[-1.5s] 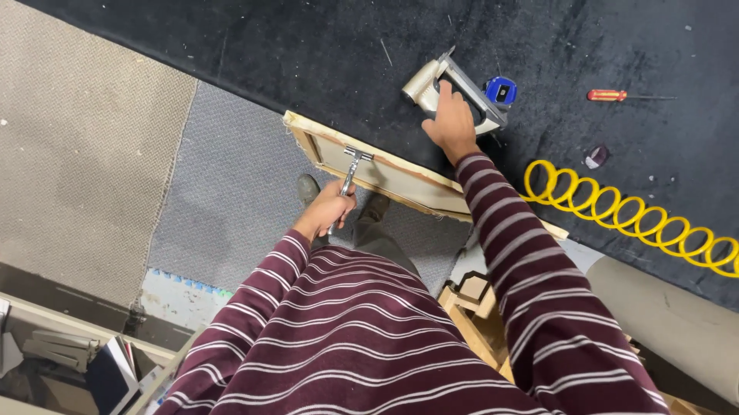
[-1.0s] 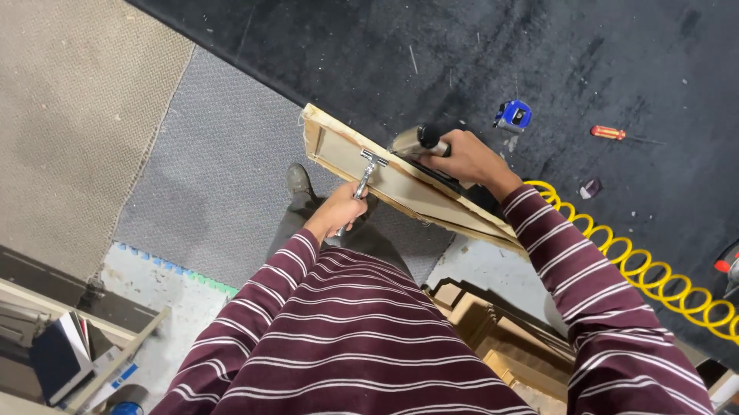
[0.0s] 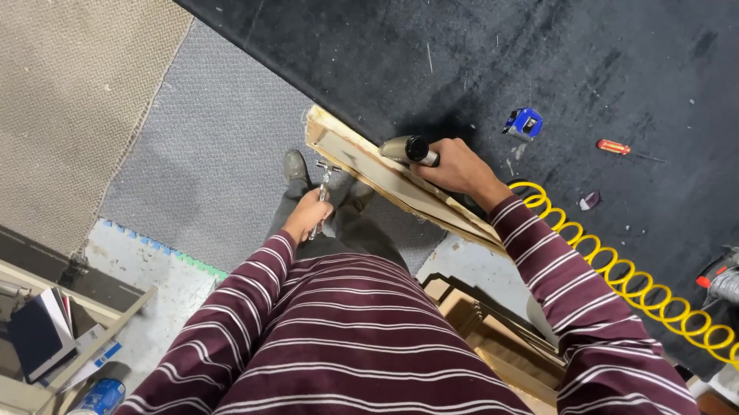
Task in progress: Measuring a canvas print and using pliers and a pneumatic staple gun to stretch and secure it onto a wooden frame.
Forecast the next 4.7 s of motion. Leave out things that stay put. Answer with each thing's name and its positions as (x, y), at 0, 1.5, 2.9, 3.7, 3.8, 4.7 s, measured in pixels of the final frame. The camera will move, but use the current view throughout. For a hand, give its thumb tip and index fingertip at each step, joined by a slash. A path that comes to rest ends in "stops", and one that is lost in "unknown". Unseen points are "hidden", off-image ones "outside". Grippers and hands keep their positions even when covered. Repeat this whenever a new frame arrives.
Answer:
chrome canvas pliers: (323, 193) (302, 203) (377, 183) (435, 224) (436, 225) (452, 223)
beige pneumatic staple gun: (418, 157) (447, 174) (638, 253) stops
left hand: (326, 216)/(328, 207) (310, 227)/(311, 214) (384, 215)/(385, 192) (438, 253)/(434, 235) (440, 252)/(434, 238) (457, 234)/(443, 242)
right hand: (411, 169)/(431, 175) (435, 185)/(457, 191) (601, 235)/(631, 228) (471, 200)/(475, 205) (469, 197)/(472, 203) (479, 208)/(479, 209)

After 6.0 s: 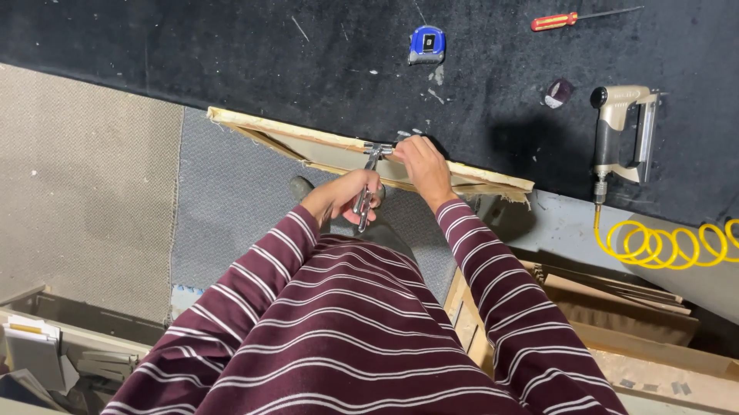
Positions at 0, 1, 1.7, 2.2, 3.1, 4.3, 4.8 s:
chrome canvas pliers: (369, 179) (370, 180) (370, 183) (368, 182) (371, 182) (373, 181) (330, 202)
beige pneumatic staple gun: (622, 131) (622, 131) (622, 131) (618, 127) (399, 138) (395, 138) (483, 102)
left hand: (378, 193)/(382, 191) (378, 198)/(381, 197) (376, 200)/(378, 205) (370, 202)/(370, 202) (375, 204)/(376, 206) (374, 206)/(378, 207) (334, 231)/(341, 214)
right hand: (394, 151)/(399, 153) (393, 154)/(396, 153) (404, 155)/(402, 151) (580, 150)/(624, 124) (395, 149)/(420, 157) (397, 152)/(417, 154) (469, 123)/(482, 93)

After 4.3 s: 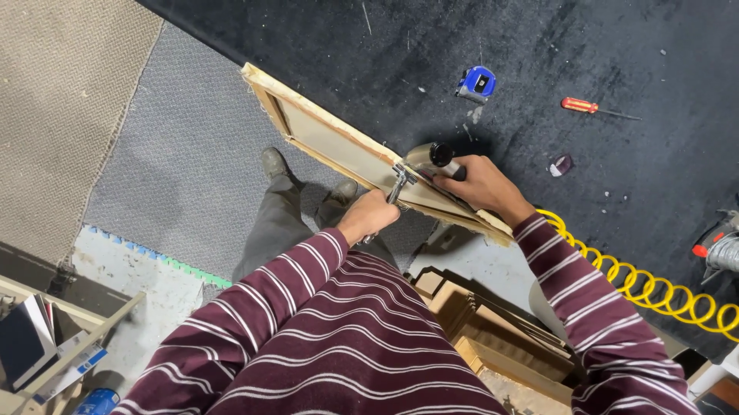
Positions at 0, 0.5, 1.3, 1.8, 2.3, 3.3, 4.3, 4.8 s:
chrome canvas pliers: (393, 194) (351, 204) (380, 128) (379, 124) (387, 128) stops
beige pneumatic staple gun: (441, 166) (513, 156) (506, 163) stops
red-handled screwdriver: (596, 108) (596, 108) (596, 108) (596, 108) (596, 108) (423, 210) (425, 202) (426, 202)
left hand: (389, 219)/(388, 219) (349, 235)/(356, 218) (371, 154)/(367, 145) (371, 150)/(367, 147) (372, 146)/(373, 148) stops
right hand: (436, 178)/(453, 187) (492, 169)/(514, 147) (381, 158)/(389, 160) (383, 157)/(387, 156) (534, 128)/(543, 114) (421, 226)/(422, 208) (426, 213)/(424, 194) (429, 215)/(423, 196)

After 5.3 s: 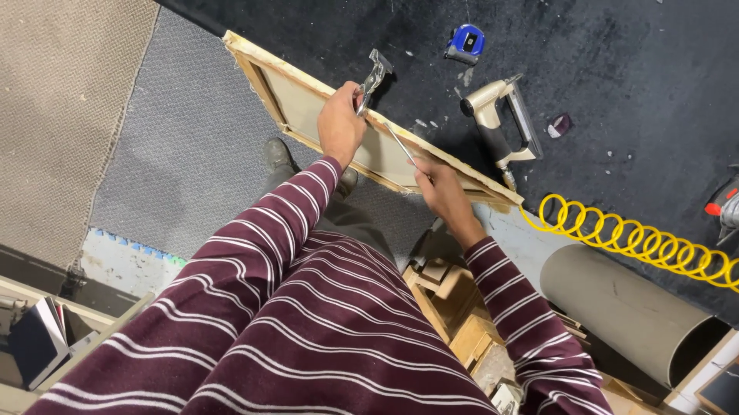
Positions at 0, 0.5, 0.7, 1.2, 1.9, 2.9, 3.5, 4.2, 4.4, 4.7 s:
right hand: (412, 170)/(405, 156) (422, 172)/(417, 153) (417, 171)/(413, 153) (419, 172)/(407, 158) (420, 169)/(419, 172) (417, 170)/(407, 155) (416, 170)/(408, 157) (421, 170)/(409, 157) (426, 167)/(419, 160) (423, 169)/(418, 162)

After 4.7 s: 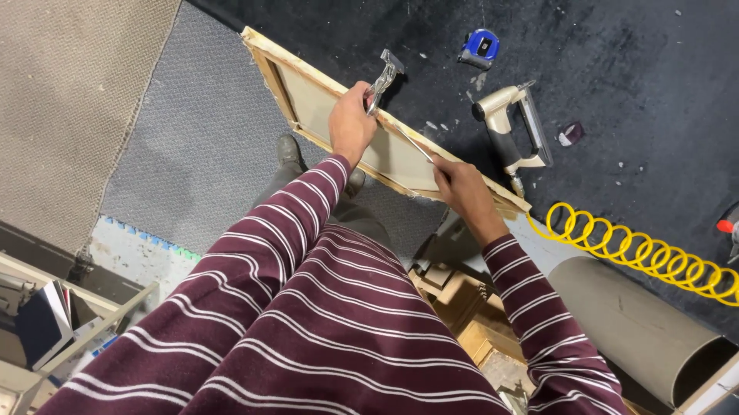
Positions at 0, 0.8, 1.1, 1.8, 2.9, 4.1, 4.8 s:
right hand: (433, 171)/(427, 163) (433, 171)/(428, 162) (424, 173)/(419, 168) (433, 172)/(429, 160) (422, 170)/(410, 166) (428, 164)/(444, 182) (420, 165)/(425, 181)

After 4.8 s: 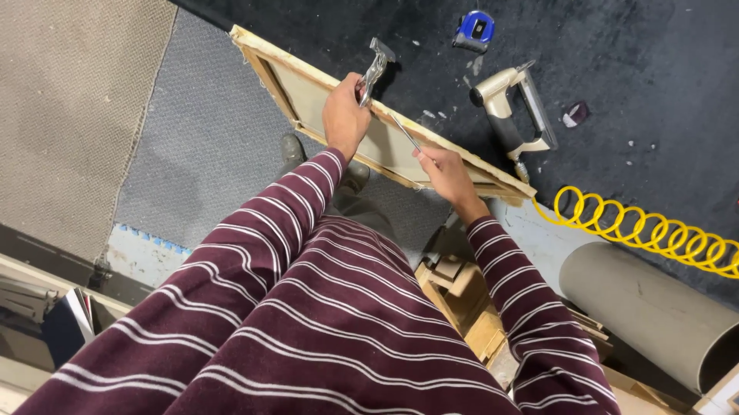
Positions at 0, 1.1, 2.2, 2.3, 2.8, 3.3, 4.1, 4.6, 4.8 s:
chrome canvas pliers: (373, 74) (331, 167) (356, 131) (359, 130) (357, 134) (354, 139) (360, 143) stops
beige pneumatic staple gun: (514, 112) (514, 112) (514, 112) (514, 112) (514, 112) (514, 112) (493, 100) (422, 104) (421, 104)
red-handled screwdriver: (418, 150) (580, 116) stops
left hand: (359, 99)/(364, 97) (343, 191)/(346, 174) (360, 158)/(361, 156) (364, 146)/(361, 150) (361, 152)/(362, 158) (360, 153)/(362, 161) (361, 160)/(362, 167) stops
right hand: (420, 154)/(426, 170) (564, 133)/(598, 116) (391, 106)/(392, 106) (390, 107)/(391, 107) (391, 111)/(394, 115) (390, 111)/(394, 119) (484, 109)/(497, 121) (412, 113)/(434, 120) (409, 114)/(432, 119)

